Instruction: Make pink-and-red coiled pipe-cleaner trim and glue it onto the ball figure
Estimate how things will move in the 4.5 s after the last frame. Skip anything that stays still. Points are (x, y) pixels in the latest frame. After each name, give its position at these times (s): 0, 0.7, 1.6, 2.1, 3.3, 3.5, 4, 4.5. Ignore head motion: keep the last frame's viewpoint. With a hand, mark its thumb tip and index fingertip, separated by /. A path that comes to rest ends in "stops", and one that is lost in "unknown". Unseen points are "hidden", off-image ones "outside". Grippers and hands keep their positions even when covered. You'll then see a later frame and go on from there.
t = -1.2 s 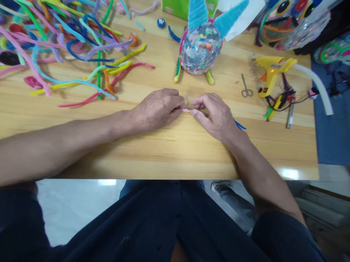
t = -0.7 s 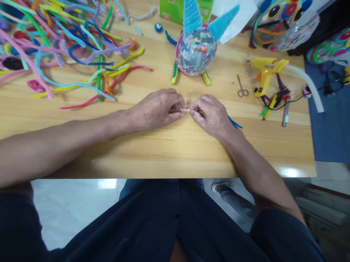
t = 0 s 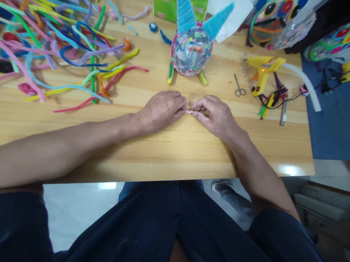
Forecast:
pink-and-red coiled pipe-cleaner trim: (188, 111) (187, 111) (182, 111) (175, 111) (166, 112) (165, 114) (167, 113) (174, 117)
left hand: (183, 109)/(182, 112) (183, 110)/(183, 112) (178, 110)/(176, 112) (168, 111)/(163, 112) (158, 111)/(156, 112) (155, 111)/(154, 115) (163, 113)/(157, 110) (167, 116)/(168, 119)
right hand: (193, 112)/(192, 113) (190, 113)/(191, 114) (184, 112)/(184, 114) (183, 112)/(183, 115) (174, 112)/(176, 116) (172, 113)/(174, 116) (175, 113)/(175, 112) (181, 116)/(181, 118)

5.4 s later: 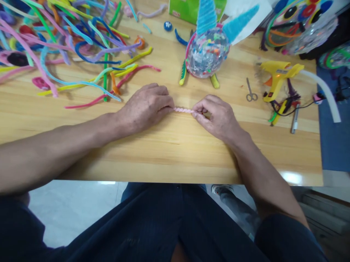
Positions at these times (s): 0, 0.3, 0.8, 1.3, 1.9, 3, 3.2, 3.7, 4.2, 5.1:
pink-and-red coiled pipe-cleaner trim: (182, 110) (183, 110) (187, 110) (185, 110) (185, 109) (193, 116) (194, 117) (190, 121) (189, 124) (189, 125)
left hand: (171, 107)/(171, 111) (172, 107)/(172, 110) (175, 105)/(176, 99) (175, 104)/(173, 103) (177, 107)/(173, 105) (232, 98)/(211, 105) (221, 98)/(208, 106) (212, 103)/(199, 111) (208, 105)/(197, 112) (207, 108)/(197, 112)
right hand: (193, 113)/(192, 114) (195, 113)/(194, 111) (209, 96)/(212, 103) (209, 100)/(217, 106) (202, 114)/(200, 117) (217, 95)/(217, 98) (213, 98)/(211, 101) (228, 85)/(225, 95) (259, 99)/(260, 102) (264, 90)/(278, 86)

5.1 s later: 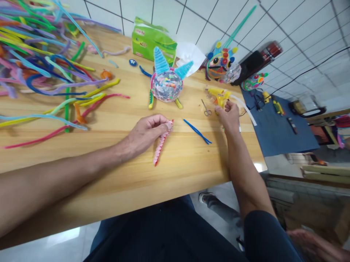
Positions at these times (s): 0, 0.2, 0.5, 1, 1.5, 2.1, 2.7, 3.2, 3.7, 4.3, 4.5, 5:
yellow hot glue gun: (220, 97) (221, 97) (224, 99) (203, 117) (201, 118) (200, 118) (200, 119) (201, 118) (201, 119) (201, 119) (203, 118) (225, 93)
left hand: (173, 127)/(167, 131) (174, 126)/(167, 131) (173, 123)/(166, 127) (173, 122)/(165, 119) (173, 121)/(165, 121) (173, 122)/(166, 121) (174, 122)/(165, 121) (172, 122)/(165, 121) (173, 122)/(166, 121) (172, 123)/(165, 122) stops

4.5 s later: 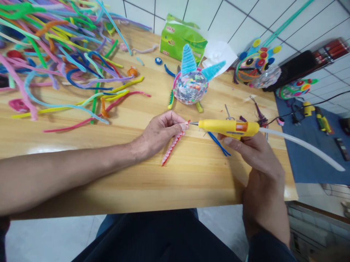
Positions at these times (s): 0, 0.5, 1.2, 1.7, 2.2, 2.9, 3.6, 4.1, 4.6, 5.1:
yellow hot glue gun: (230, 129) (257, 99) (248, 100) stops
left hand: (191, 127)/(184, 126) (194, 130)/(184, 128) (193, 129)/(184, 126) (192, 130)/(185, 128) (193, 132)/(186, 130) (193, 132)/(187, 130) (193, 134)/(187, 131) stops
right hand: (222, 139)/(221, 140) (247, 106)/(248, 105) (223, 125)/(222, 125) (194, 125)/(193, 126) (193, 129)/(192, 129) (194, 128)/(193, 128) (193, 128)/(193, 129) (192, 130)/(194, 128) (189, 130)/(193, 129) (188, 130)/(192, 129)

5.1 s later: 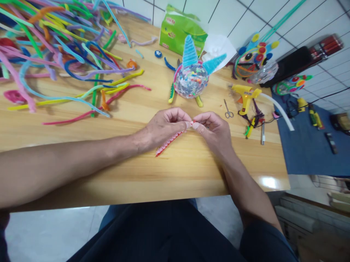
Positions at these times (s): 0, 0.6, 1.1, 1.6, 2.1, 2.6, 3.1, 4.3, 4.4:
right hand: (189, 124)/(193, 123) (191, 125)/(193, 123) (189, 126)/(193, 124) (190, 125)/(193, 125) (195, 122)/(195, 119) (206, 121)/(205, 132) (198, 123)/(202, 124) (197, 137)/(195, 140) (196, 137)/(195, 140)

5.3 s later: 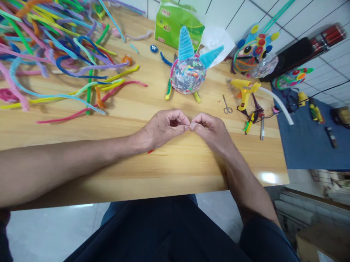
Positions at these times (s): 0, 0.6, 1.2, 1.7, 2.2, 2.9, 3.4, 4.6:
pink-and-red coiled pipe-cleaner trim: (171, 137) (170, 138) (193, 113) (204, 105) (195, 106) (191, 101) (194, 54) (191, 56)
left hand: (190, 129)/(187, 128) (190, 129)/(187, 128) (188, 108)/(184, 119) (199, 115)/(186, 112) (190, 112)/(177, 113) (172, 107)/(165, 111) (175, 60)/(171, 68) (181, 61)/(170, 66)
right hand: (191, 125)/(194, 130) (190, 124)/(193, 129) (212, 110)/(214, 115) (223, 106)/(221, 112) (211, 111)/(207, 116) (210, 105)/(205, 107) (215, 69)/(215, 75) (207, 67)/(206, 82)

